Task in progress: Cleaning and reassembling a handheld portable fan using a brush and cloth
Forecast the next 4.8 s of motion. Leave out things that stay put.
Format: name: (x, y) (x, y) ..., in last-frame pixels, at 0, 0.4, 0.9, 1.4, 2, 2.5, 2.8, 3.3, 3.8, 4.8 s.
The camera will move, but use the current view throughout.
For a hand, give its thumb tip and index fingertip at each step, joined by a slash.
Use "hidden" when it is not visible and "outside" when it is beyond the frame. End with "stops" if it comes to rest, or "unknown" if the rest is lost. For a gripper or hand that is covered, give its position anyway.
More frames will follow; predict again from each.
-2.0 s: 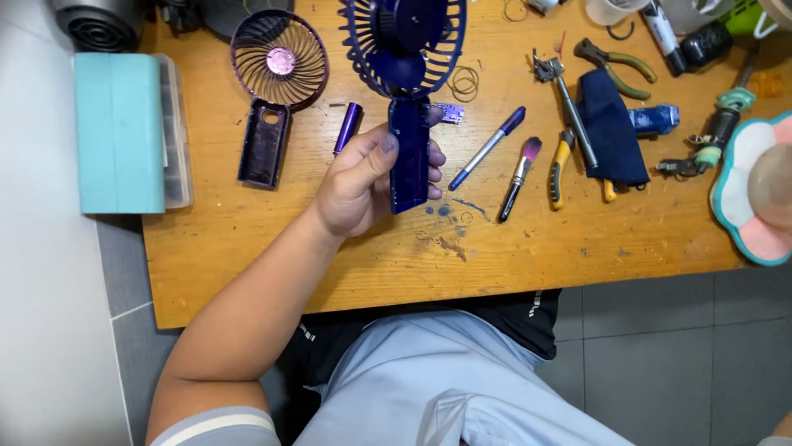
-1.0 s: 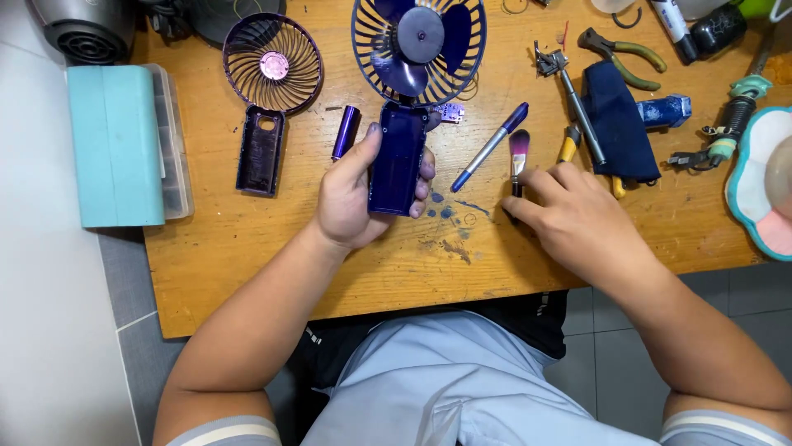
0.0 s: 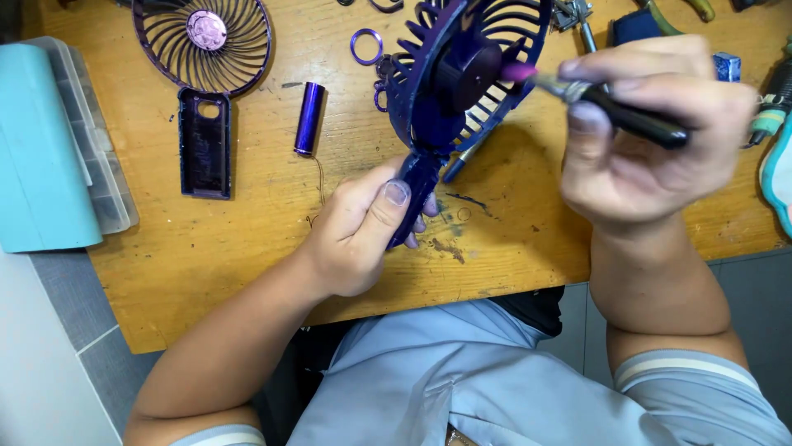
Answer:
dark blue handheld fan body with blades: (448, 105) (444, 107) (466, 100) (482, 116) (426, 100) (438, 101) (439, 94) (454, 97) (428, 98) (440, 112)
pink-bristled brush with black handle: (589, 97) (568, 105) hidden hidden (489, 193) (528, 186) (498, 209) (485, 194) (523, 151) (562, 181)
left hand: (404, 186)/(434, 195) (409, 197)/(429, 153) (416, 191)/(419, 146) (421, 199)/(420, 141) (393, 177)/(425, 177) (396, 174)/(428, 183) (409, 182)/(427, 174) (417, 186)/(429, 175) (386, 167)/(422, 181) (398, 175)/(429, 186)
right hand: (555, 106)/(599, 99) (544, 122)/(557, 109) (626, 156)/(625, 131) (698, 146)/(725, 120) (514, 158)/(530, 143) (525, 153)/(541, 128) (491, 187)/(495, 167) (493, 171)/(503, 146) (518, 125)/(528, 106) (565, 132)/(576, 111)

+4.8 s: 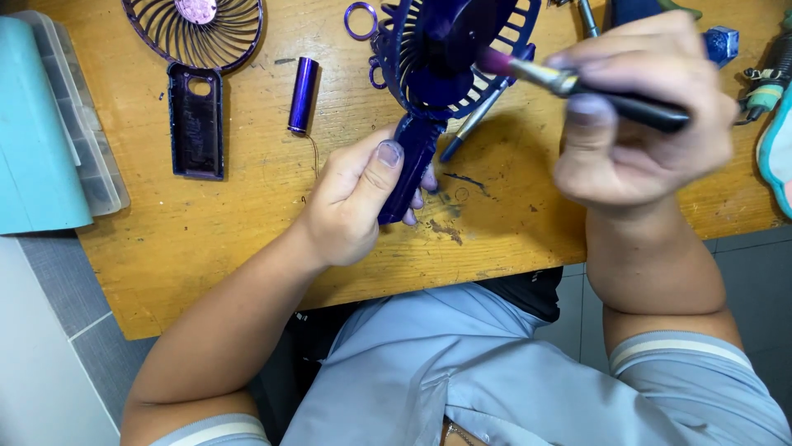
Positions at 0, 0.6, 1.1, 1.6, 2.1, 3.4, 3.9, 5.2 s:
dark blue handheld fan body with blades: (438, 84) (455, 90) (446, 84) (445, 87) (438, 80) (441, 157) (435, 161) (402, 162)
pink-bristled brush with black handle: (574, 85) (564, 95) (564, 106) (507, 132) (500, 127) (540, 126) (534, 134) (467, 119)
left hand: (396, 149)/(427, 163) (408, 160)/(432, 181) (399, 151)/(429, 172) (399, 157)/(430, 174) (407, 155)/(432, 161) (439, 189)/(427, 136) (433, 185)/(424, 146) (419, 147)/(409, 115)
right hand: (567, 94)/(577, 74) (560, 125)/(575, 95) (575, 110)/(591, 75) (469, 123)/(486, 46) (457, 132)/(486, 42) (456, 177)/(467, 110) (452, 181)/(461, 119) (460, 170)/(459, 127)

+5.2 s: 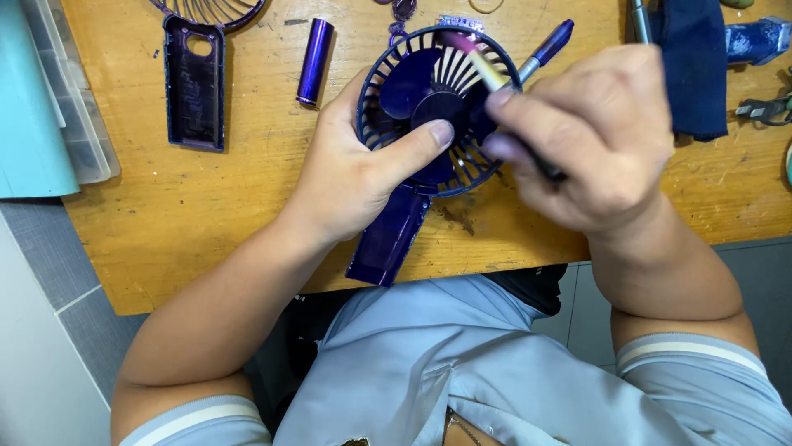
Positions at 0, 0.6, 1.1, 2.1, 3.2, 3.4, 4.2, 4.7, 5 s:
dark blue handheld fan body with blades: (423, 144) (434, 144) (435, 153) (447, 162) (419, 115) (420, 114) (456, 146) (457, 143) (447, 142)
pink-bristled brush with black handle: (505, 99) (598, 96) (560, 96) (495, 216) (491, 166) (543, 136) (542, 130) (562, 105) (684, 67)
left hand: (445, 128)/(434, 91) (438, 127)/(448, 89) (398, 89)/(450, 93) (392, 77)/(454, 64) (350, 145)/(342, 34) (352, 145)/(344, 34) (403, 115)/(422, 44) (409, 115)/(431, 41) (372, 82)/(427, 27)
right hand: (492, 157)/(494, 108) (608, 134)/(612, 89) (569, 120)/(574, 87) (490, 241)/(480, 215) (490, 170)/(510, 138) (526, 151)/(542, 124) (539, 160)/(545, 125) (549, 146)/(559, 100) (733, 119)/(687, 73)

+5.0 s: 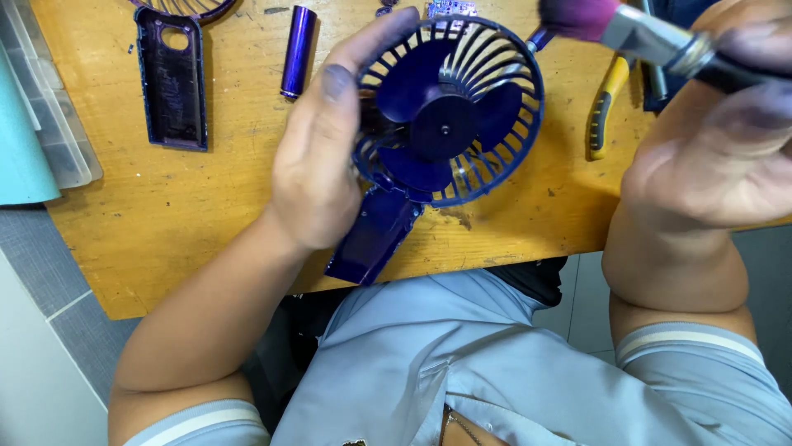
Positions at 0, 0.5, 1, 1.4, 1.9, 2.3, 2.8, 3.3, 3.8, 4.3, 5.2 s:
dark blue handheld fan body with blades: (433, 139) (414, 122) (378, 120) (370, 119) (371, 122) (376, 113) (382, 113) (409, 106) (409, 96) (433, 121) (391, 106)
pink-bristled brush with black handle: (687, 52) (629, 92) (527, 128) (578, 82) (562, 117) (519, 106) (504, 203) (521, 201) (512, 183) (511, 176) (522, 187)
left hand: (346, 78)/(409, 14) (396, 87)/(393, 20) (302, 38)/(457, 86) (251, 44)/(443, 56) (239, 51)/(443, 38) (275, 39)/(434, 48) (296, 55)/(426, 73) (344, 77)/(411, 35) (348, 80)/(394, 12) (402, 156)/(402, 13) (285, 82)/(390, 27)
right hand: (739, 110)/(689, 59) (694, 114)/(661, 65) (522, 183)/(518, 138) (673, 77)/(612, 54) (679, 56)/(572, 82) (575, 153)/(561, 94) (527, 224)/(506, 180) (534, 248)/(526, 202) (540, 210)/(526, 162) (489, 190)/(508, 155) (484, 201)/(511, 150)

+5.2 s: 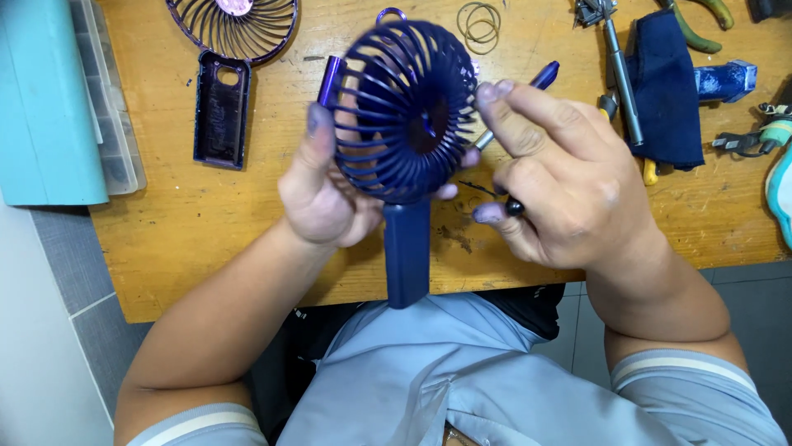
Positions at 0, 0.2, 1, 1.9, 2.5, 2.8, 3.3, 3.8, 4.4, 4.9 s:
dark blue handheld fan body with blades: (406, 139) (396, 131) (433, 136) (415, 150) (381, 137) (378, 135) (406, 145) (387, 170) (377, 129) (403, 138)
pink-bristled brush with black handle: (515, 206) (542, 207) (484, 240) (533, 202) (582, 84) (509, 124) stops
navy blue cloth: (668, 92) (668, 92) (668, 92) (668, 92) (668, 92) (668, 92) (783, 91) (394, 109) (395, 142) (611, 41)
left hand: (323, 115)/(408, 77) (303, 105)/(392, 69) (414, 157)/(399, 49) (345, 133)/(414, 93) (292, 100)/(414, 71) (290, 72)/(431, 65) (331, 83)/(457, 88) (347, 107)/(421, 64) (311, 93)/(404, 97) (344, 74)/(442, 63)
right hand: (483, 217)/(506, 178) (507, 219)/(521, 180) (504, 287)/(490, 233) (569, 198)/(550, 169) (573, 113)/(591, 66) (653, 125)/(678, 68) outside (440, 176)/(425, 110) (422, 178)/(423, 149) outside

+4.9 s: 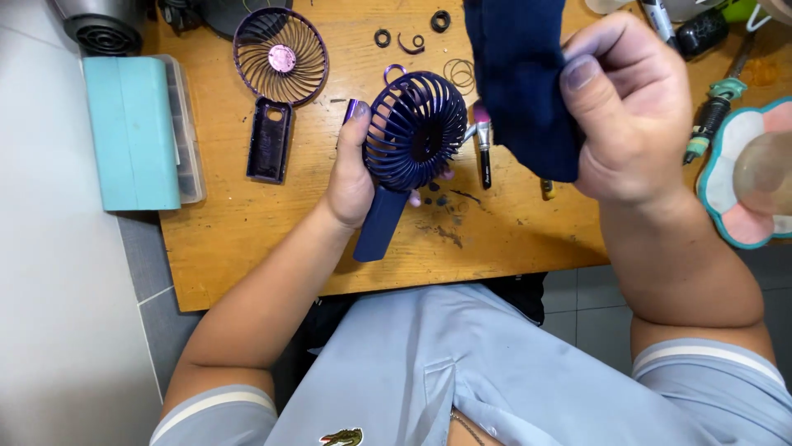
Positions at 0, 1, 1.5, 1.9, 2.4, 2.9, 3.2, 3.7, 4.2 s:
dark blue handheld fan body with blades: (408, 149) (441, 207) (463, 220) (473, 218) (470, 212) (468, 210) (465, 219) (447, 222) (437, 233)
navy blue cloth: (525, 84) (535, 115) (510, 125) (531, 120) (538, 112) (531, 125) (522, 132) (506, 153) (511, 166)
left hand: (369, 105)/(434, 97) (408, 195)/(452, 155) (443, 204)/(474, 148) (447, 209)/(479, 154) (442, 199)/(485, 161) (444, 193)/(489, 163) (445, 195)/(492, 162) (417, 199)/(472, 173) (400, 201)/(477, 185)
right hand: (581, 58)/(578, 59) (569, 119)/(554, 113) (543, 128)/(524, 123) (568, 117)/(552, 105) (577, 113)/(569, 102) (559, 123)/(554, 110) (538, 128)/(547, 117) (509, 169)/(540, 165) (510, 198)/(519, 178)

